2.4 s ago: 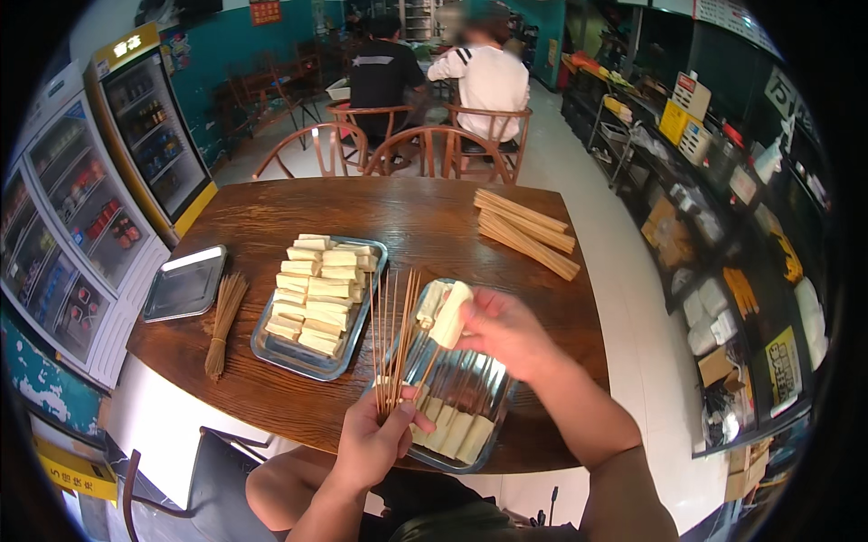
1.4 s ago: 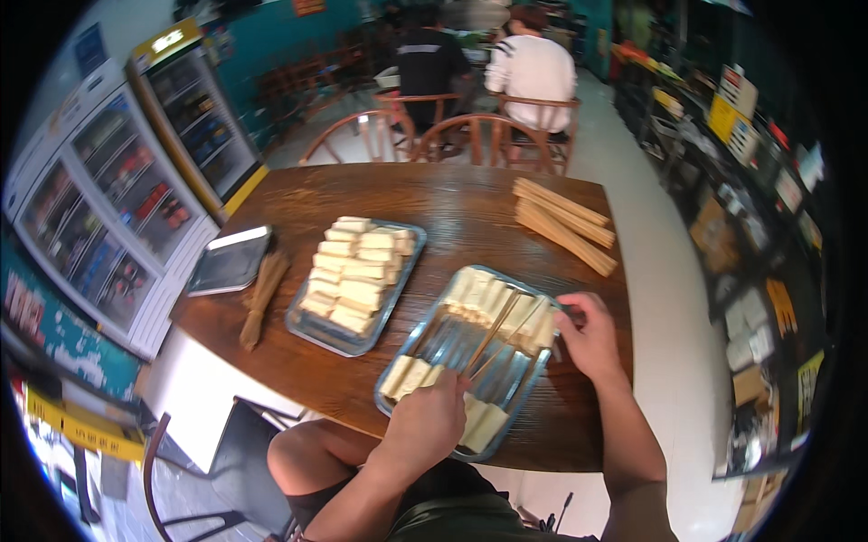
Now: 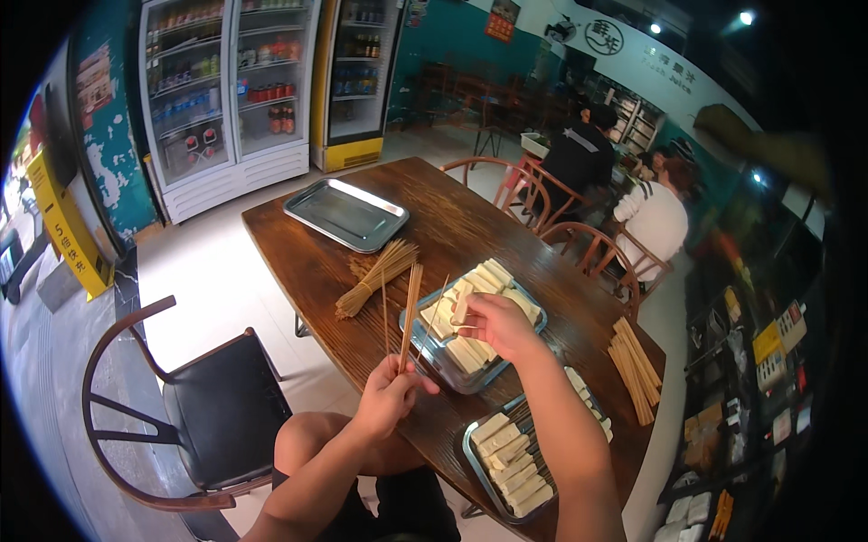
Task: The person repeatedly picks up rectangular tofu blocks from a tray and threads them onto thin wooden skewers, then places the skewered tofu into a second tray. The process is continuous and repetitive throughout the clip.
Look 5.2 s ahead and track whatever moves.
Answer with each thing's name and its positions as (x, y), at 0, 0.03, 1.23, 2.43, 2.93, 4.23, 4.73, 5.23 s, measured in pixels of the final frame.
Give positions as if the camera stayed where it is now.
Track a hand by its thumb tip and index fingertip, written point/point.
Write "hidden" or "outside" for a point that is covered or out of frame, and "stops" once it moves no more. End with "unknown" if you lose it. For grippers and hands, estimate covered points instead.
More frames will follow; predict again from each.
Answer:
handful of thin wooden skewers: (407, 325) (407, 327) (435, 365) (527, 390) (579, 433) (401, 310) (433, 353) (485, 393)
rectangular tofu block: (461, 304) (466, 305) (492, 329) (569, 370) (603, 444) hidden hidden hidden
rectangular tofu block: hidden hidden hidden hidden hidden (458, 289) (505, 304) (565, 352)
left hand: (416, 373)/(413, 368) (416, 377)/(414, 372) (431, 409)/(433, 401) (508, 435)/(514, 431) (550, 453)/(545, 449) (408, 353)/(417, 353) (433, 395)/(430, 385) (469, 434)/(472, 429)
right hand: (469, 302)/(461, 303) (476, 301)/(465, 302) (498, 328)/(484, 327) (601, 360)/(584, 354) (653, 413)/(645, 409) (447, 308)/(447, 303) (512, 302)/(502, 299) (575, 347)/(566, 345)

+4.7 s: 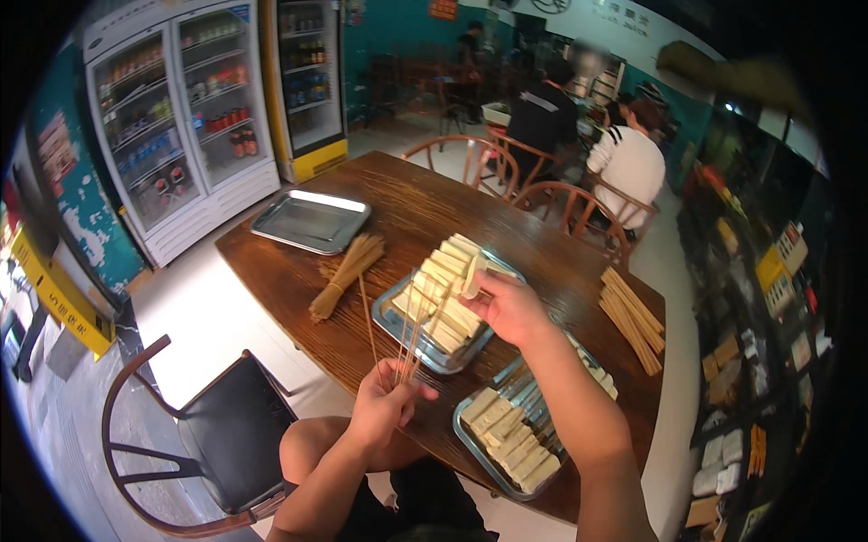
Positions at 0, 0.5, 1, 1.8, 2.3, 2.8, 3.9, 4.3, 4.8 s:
handful of thin wooden skewers: (407, 339) (468, 370) (461, 367) (471, 361) (544, 351) (571, 388) (391, 297) (396, 299) (498, 341)
rectangular tofu block: (475, 276) (546, 314) (537, 313) (521, 338) (571, 354) (566, 352) hidden hidden hidden
rectangular tofu block: hidden hidden hidden hidden hidden hidden hidden (476, 258) (587, 335)
left hand: (415, 380)/(411, 371) (459, 414)/(462, 409) (453, 414)/(453, 405) (467, 405)/(468, 399) (519, 398)/(521, 390) (531, 406)/(537, 393) (396, 339)/(406, 344) (401, 341)/(404, 342) (485, 394)/(480, 387)
right hand: (479, 273)/(470, 271) (553, 307)/(545, 306) (545, 306)/(536, 301) (528, 333)/(520, 322) (648, 348)/(644, 341) (645, 363)/(642, 357) (445, 261)/(447, 255) (474, 262)/(476, 258) (595, 334)/(583, 332)

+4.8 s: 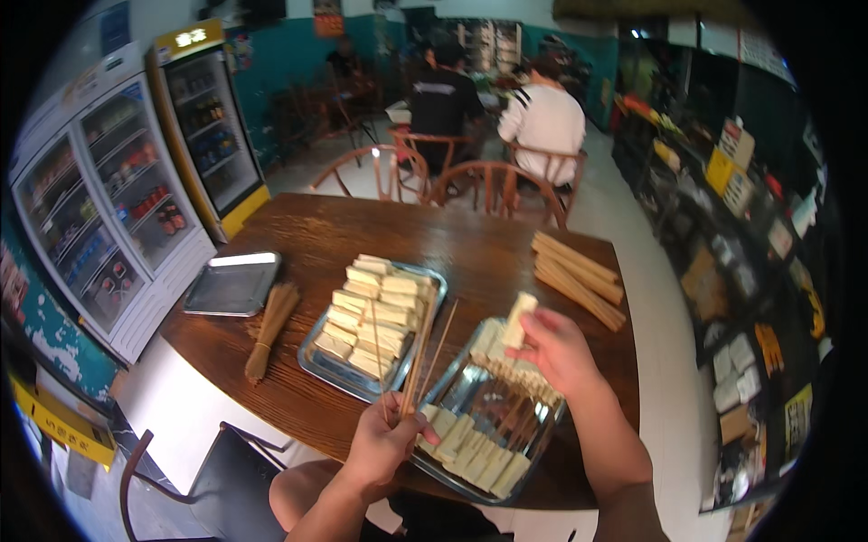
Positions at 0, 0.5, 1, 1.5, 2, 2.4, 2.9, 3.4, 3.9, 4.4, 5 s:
handful of thin wooden skewers: (418, 358) (442, 383) (439, 378) (438, 363) (435, 372) (446, 365) (501, 349) (408, 348) (280, 352) (293, 351) (303, 349)
rectangular tofu block: (519, 320) (515, 317) (508, 321) (492, 339) (491, 345) (492, 343) (519, 346) (503, 345) hidden hidden hidden
rectangular tofu block: (334, 346) (334, 346) (334, 346) (334, 346) (334, 346) (334, 346) (334, 346) (334, 346) hidden hidden (365, 299)
left hand: (421, 414)/(414, 409) (433, 437)/(435, 426) (431, 433)/(435, 426) (434, 426)/(438, 415) (427, 432)/(430, 422) (436, 427)/(443, 414) (479, 399)/(477, 394) (398, 390)/(401, 394) (309, 389)/(316, 386) (318, 386)/(325, 385) (325, 389)/(321, 386)
right hand: (525, 317)/(514, 318) (523, 309)/(510, 313) (515, 316)/(504, 315) (504, 327)/(488, 330) (507, 326)/(487, 327) (507, 326)/(487, 328) (610, 261)/(595, 261) (575, 274)/(566, 273) (340, 352)/(338, 327) (338, 334)/(339, 329) (371, 297)/(369, 295)

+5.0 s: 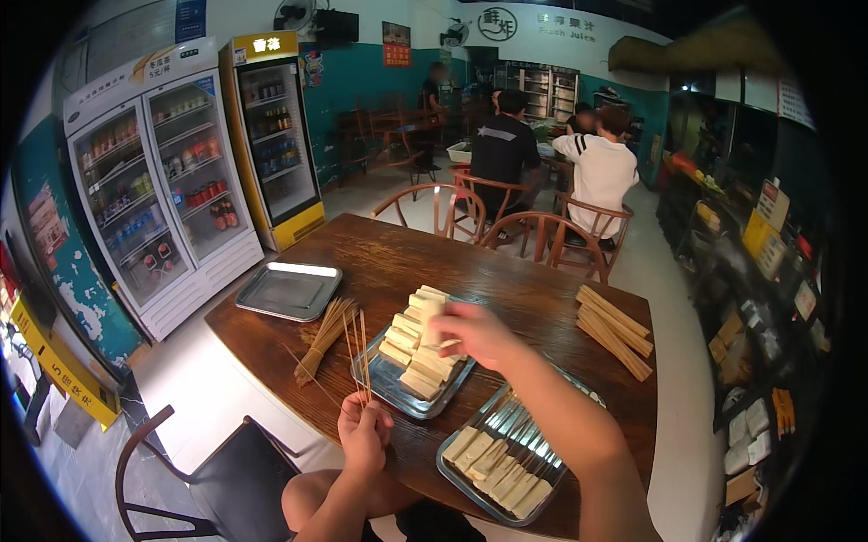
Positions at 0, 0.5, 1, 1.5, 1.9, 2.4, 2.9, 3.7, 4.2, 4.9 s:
handful of thin wooden skewers: (361, 359) (470, 377) (470, 391) (480, 393) (479, 392) (479, 384) (479, 384) (494, 367) (529, 384) (358, 348)
rectangular tofu block: (433, 322) (557, 341) (563, 335) (565, 333) (564, 334) (555, 341) (547, 350) (543, 349) (552, 378) hidden
left hand: (375, 399)/(371, 396) (459, 421)/(453, 412) (459, 443)/(455, 435) (462, 446)/(463, 438) (460, 439)/(465, 431) (461, 436)/(465, 427) (463, 434)/(466, 425) (478, 416)/(483, 410) (503, 418)/(498, 411) (369, 393)/(377, 395)
right hand: (436, 321)/(433, 320) (562, 340)/(554, 337) (564, 334)/(554, 332) (565, 332)/(554, 330) (564, 333)/(552, 332) (551, 342)/(539, 339) (549, 342)/(534, 345) (584, 318)/(570, 317) (637, 304)/(623, 296) (488, 353)/(487, 341)

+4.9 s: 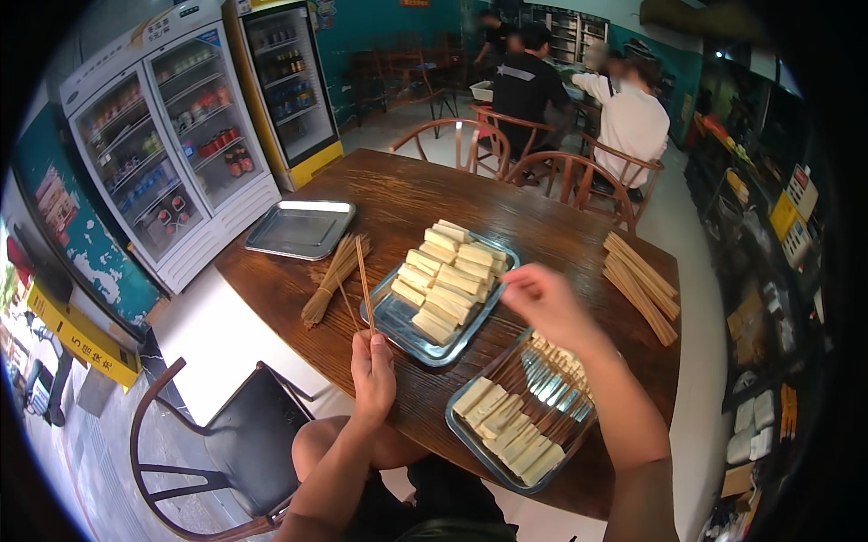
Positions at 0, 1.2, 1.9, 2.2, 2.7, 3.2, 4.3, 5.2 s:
handful of thin wooden skewers: (365, 289) (362, 291) (400, 298) (447, 301) (441, 302) (478, 332) (476, 330) (538, 312)
rectangular tofu block: (434, 327) hidden (500, 282) (544, 309) (556, 305) (562, 286) (539, 298) (557, 316)
left hand: (376, 337)/(384, 339) (374, 340)/(386, 344) (406, 354)/(401, 344) (438, 363)/(435, 348) (440, 362)/(444, 357) (458, 389)/(455, 385) (471, 381)/(468, 368) (509, 350)/(504, 345)
right hand: (504, 296)/(502, 284) (425, 339)/(424, 331) (516, 271)/(493, 267) (558, 293)/(533, 290) (566, 287)/(552, 293) (571, 280)/(557, 275) (538, 295)/(533, 283) (673, 250)/(661, 237)

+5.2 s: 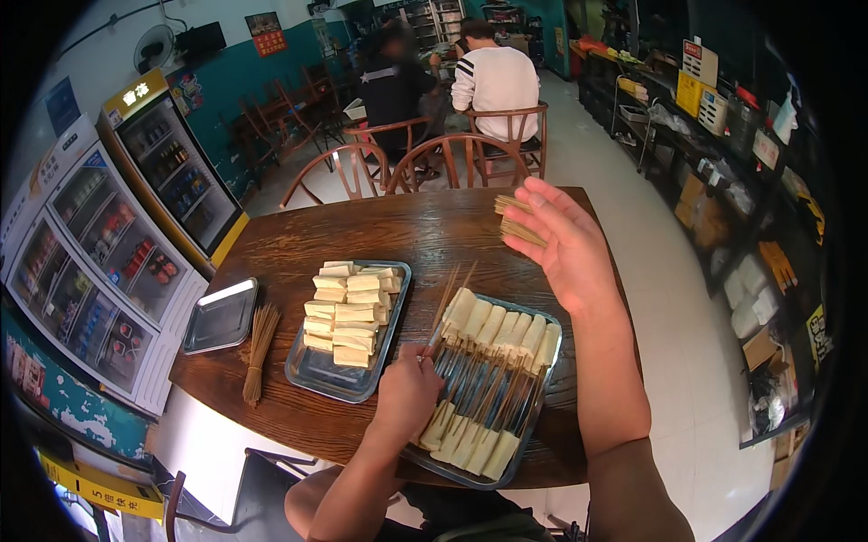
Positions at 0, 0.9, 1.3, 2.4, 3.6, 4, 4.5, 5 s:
handful of thin wooden skewers: (442, 312) (447, 315) (425, 322) (482, 470) (399, 421) (455, 319) (473, 339) (456, 337)
metal tray of skewered tofu: (480, 390) (480, 390) (480, 390) (509, 373) (507, 363) (522, 343) stops
left hand: (427, 359)/(424, 355) (425, 369)/(426, 359) (394, 378)/(400, 372) (479, 482)/(491, 459) (405, 455)/(428, 446) (436, 362)/(446, 351) (445, 382)/(454, 371) (442, 382)/(453, 373)
right hand: (536, 195)/(526, 186) (526, 203)/(514, 189) (569, 229)/(546, 217) (533, 287)/(542, 298) (584, 385)/(575, 387) (590, 319)/(587, 321) (549, 309)/(544, 297) (479, 333)/(476, 335)

